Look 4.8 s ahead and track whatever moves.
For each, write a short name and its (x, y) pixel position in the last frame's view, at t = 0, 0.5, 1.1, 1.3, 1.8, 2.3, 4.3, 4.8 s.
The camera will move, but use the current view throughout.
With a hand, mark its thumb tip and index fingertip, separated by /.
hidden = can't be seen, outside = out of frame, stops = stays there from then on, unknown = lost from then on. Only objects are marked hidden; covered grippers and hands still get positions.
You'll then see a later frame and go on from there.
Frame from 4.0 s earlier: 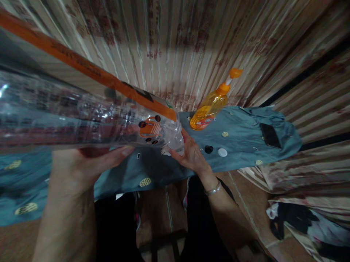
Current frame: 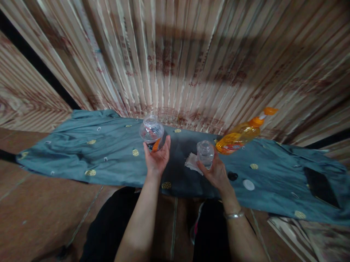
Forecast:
black bottle cap: (233, 176) (233, 176) (233, 176) (233, 176) (233, 176) (233, 176) (204, 139) (206, 141)
left hand: (145, 142)/(158, 134) (146, 141)/(159, 135) (190, 152)/(185, 141) (202, 167)/(194, 142) (209, 167)/(200, 144) unknown
right hand: (198, 160)/(207, 144) (198, 160)/(207, 144) (198, 159)/(210, 143) (196, 157)/(212, 141) (192, 157)/(210, 139) (198, 156)/(210, 141) (205, 142)/(198, 140) (206, 144)/(206, 142)

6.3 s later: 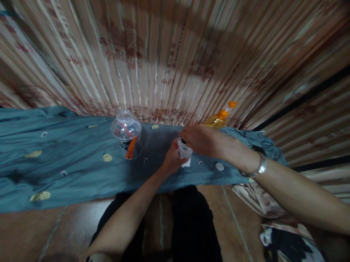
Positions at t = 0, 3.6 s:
right hand: (185, 142)/(182, 140) (197, 159)/(194, 149)

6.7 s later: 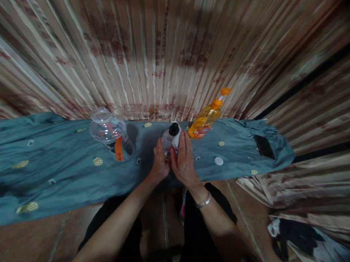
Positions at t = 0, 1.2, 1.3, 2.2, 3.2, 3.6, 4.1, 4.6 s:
small clear bottle with pink label: (170, 141) (173, 140) (173, 140) hidden (172, 139) (178, 140) (173, 139) (164, 136)
black bottle cap: (174, 130) (180, 127) (180, 127) hidden (172, 124) (180, 125) (173, 126) (153, 118)
white paper tissue: (177, 140) (182, 140) (182, 140) (182, 137) (182, 139) (189, 146) (187, 147) (177, 155)
right hand: (173, 149)/(182, 131) (179, 150)/(186, 132) (179, 150)/(186, 132) (179, 153)/(182, 135) (173, 155)/(182, 137) (179, 152)/(187, 137) (180, 149)/(180, 138) (179, 144)/(172, 147)

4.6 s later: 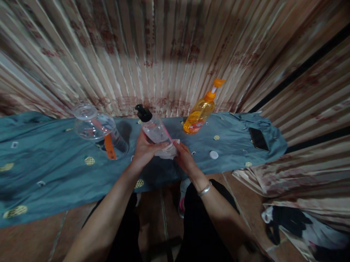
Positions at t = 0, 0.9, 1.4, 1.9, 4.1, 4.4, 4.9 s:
large clear plastic bottle with orange label: (101, 133) (101, 133) (101, 133) (101, 133) (110, 129) (120, 131) (124, 136)
small clear bottle with pink label: (156, 132) (172, 132) (195, 133) (200, 133) stops
black bottle cap: (144, 114) (167, 114) (199, 115) (209, 115) stops
white bottle cap: (214, 154) (214, 154) hidden hidden (93, 123) (86, 107) (90, 121)
white paper tissue: (169, 151) (166, 158) stops
left hand: (169, 142)/(156, 130) (181, 140)/(168, 128) (197, 144)/(188, 128) (199, 150)/(194, 128) (126, 139)/(88, 122) (131, 140)/(108, 124) (133, 144)/(113, 128)
right hand: (173, 140)/(166, 143) (170, 146)/(176, 131) (192, 143)/(192, 135) (199, 141)/(201, 137) (102, 126)/(113, 115) (108, 115)/(93, 103) (113, 124)/(104, 121)

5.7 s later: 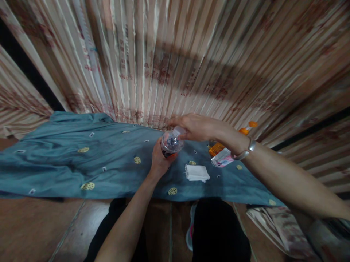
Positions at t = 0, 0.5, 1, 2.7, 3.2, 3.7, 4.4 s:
large clear plastic bottle with orange label: (171, 146) (171, 146) (170, 144) (187, 147) (185, 152) (189, 158) (187, 153)
white bottle cap: (178, 131) (176, 132) (175, 132) (195, 132) (188, 128) (190, 133) (184, 130)
white paper tissue: (197, 173) (197, 173) (197, 173) (207, 138) (203, 137) (204, 141) (200, 137)
left hand: (177, 153)/(165, 137) (177, 153)/(166, 138) (176, 154)/(165, 138) (197, 157)/(186, 144) (194, 157)/(186, 146) (199, 162)/(189, 151) (197, 159)/(186, 147)
right hand: (175, 139)/(167, 129) (176, 137)/(173, 133) (173, 136)/(173, 131) (207, 142)/(199, 136) (203, 144)/(195, 134) (209, 140)/(194, 137) (202, 146)/(197, 134)

